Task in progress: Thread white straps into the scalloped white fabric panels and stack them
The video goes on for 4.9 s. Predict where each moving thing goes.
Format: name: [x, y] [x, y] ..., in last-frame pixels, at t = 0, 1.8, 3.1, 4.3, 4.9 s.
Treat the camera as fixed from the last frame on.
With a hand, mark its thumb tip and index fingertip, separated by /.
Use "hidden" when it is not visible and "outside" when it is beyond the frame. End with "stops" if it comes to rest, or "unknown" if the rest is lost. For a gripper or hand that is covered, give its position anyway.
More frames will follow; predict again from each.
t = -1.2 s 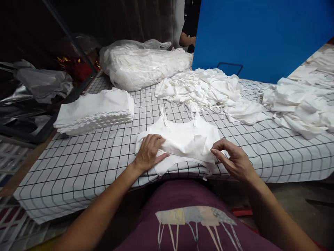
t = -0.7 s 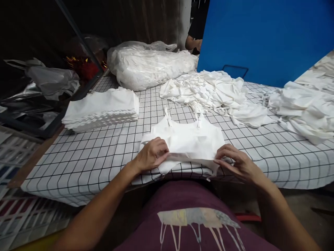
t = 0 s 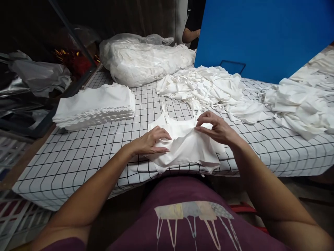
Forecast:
white scalloped camisole with straps: [187, 149] [132, 145] [167, 144] [179, 65] [183, 127]
left hand: [169, 152]/[173, 142] [50, 74]/[73, 92] [120, 133]/[123, 134] [143, 56]/[138, 56] [146, 134]/[151, 133]
right hand: [196, 129]/[197, 130] [199, 155]/[192, 152] [211, 130]/[216, 129] [226, 51]/[225, 52] [221, 137]/[215, 134]

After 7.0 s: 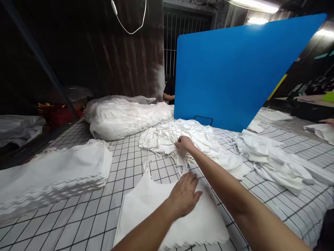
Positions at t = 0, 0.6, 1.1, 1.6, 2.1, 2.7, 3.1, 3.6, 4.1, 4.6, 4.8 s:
white scalloped camisole with straps: [170, 215] [165, 213] [168, 214] [170, 213] [174, 217] [176, 221] [171, 217] [171, 220] [171, 221] stops
left hand: [201, 192]/[199, 180] [201, 191]/[200, 179] [199, 181]/[199, 180] [193, 175]/[193, 178] [190, 176]/[191, 180] [193, 189]/[189, 193] [188, 198]/[184, 194] [188, 196]/[185, 194] [190, 193]/[186, 197] stops
right hand: [174, 143]/[178, 144] [203, 147]/[196, 146] [201, 171]/[190, 164] [200, 172]/[190, 164] [194, 176]/[194, 177] [195, 186]/[197, 190] [190, 186]/[192, 188] [189, 186]/[191, 188] [188, 192]/[189, 194] stops

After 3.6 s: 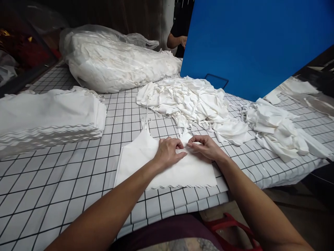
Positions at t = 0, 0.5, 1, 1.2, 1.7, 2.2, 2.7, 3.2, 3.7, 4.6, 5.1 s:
left hand: [185, 153]/[183, 151] [188, 151]/[183, 154] [185, 152]/[183, 154] [186, 152]/[183, 154] [187, 152]/[183, 154] [189, 152]/[184, 155] [188, 152]/[184, 154] [189, 151]/[183, 156] [187, 153]/[185, 146] [186, 149]/[187, 138] [157, 143]/[160, 136]
right hand: [188, 145]/[189, 147] [186, 150]/[186, 152] [187, 151]/[186, 152] [186, 151]/[186, 152] [187, 150]/[187, 152] [188, 150]/[189, 153] [186, 148]/[186, 151] [186, 150]/[186, 153] [185, 115]/[187, 112] [186, 147]/[184, 135] [174, 132]/[175, 131]

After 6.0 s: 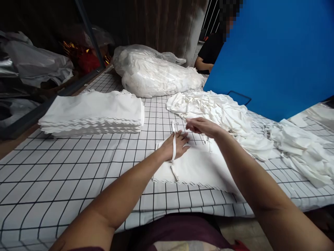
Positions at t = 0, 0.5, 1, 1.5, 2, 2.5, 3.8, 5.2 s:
right hand: [185, 120]/[187, 131] [172, 134]/[178, 134] [192, 141]/[192, 143] [199, 143]/[190, 132] [196, 145]/[191, 138] [197, 138]/[191, 147] [185, 144]/[191, 146] [183, 135]/[184, 136]

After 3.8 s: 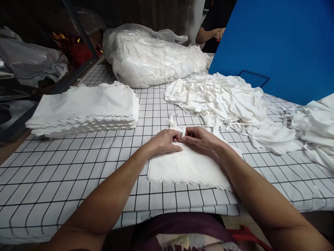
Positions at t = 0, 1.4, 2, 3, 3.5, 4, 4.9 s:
white scalloped camisole with straps: [188, 165] [189, 165] [195, 164] [204, 165] stops
white scalloped camisole with straps: hidden hidden hidden [234, 84] hidden [196, 167] [183, 177]
left hand: [181, 149]/[179, 144] [184, 148]/[178, 146] [185, 151]/[186, 134] [185, 146]/[185, 134] unknown
right hand: [182, 140]/[190, 141] [178, 130]/[181, 131] [165, 109]/[171, 114] [256, 37]/[244, 44] unknown

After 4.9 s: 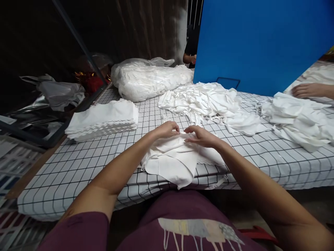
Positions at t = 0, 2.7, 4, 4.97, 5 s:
white scalloped camisole with straps: [172, 158] [180, 134] [182, 143] stops
left hand: [181, 134]/[179, 133] [152, 138]/[153, 139] [170, 149]/[172, 148] [216, 155]/[216, 144] [215, 153]/[215, 144]
right hand: [185, 140]/[186, 134] [213, 136]/[211, 136] [274, 156]/[269, 153] [246, 149]/[245, 142] [238, 150]/[236, 141]

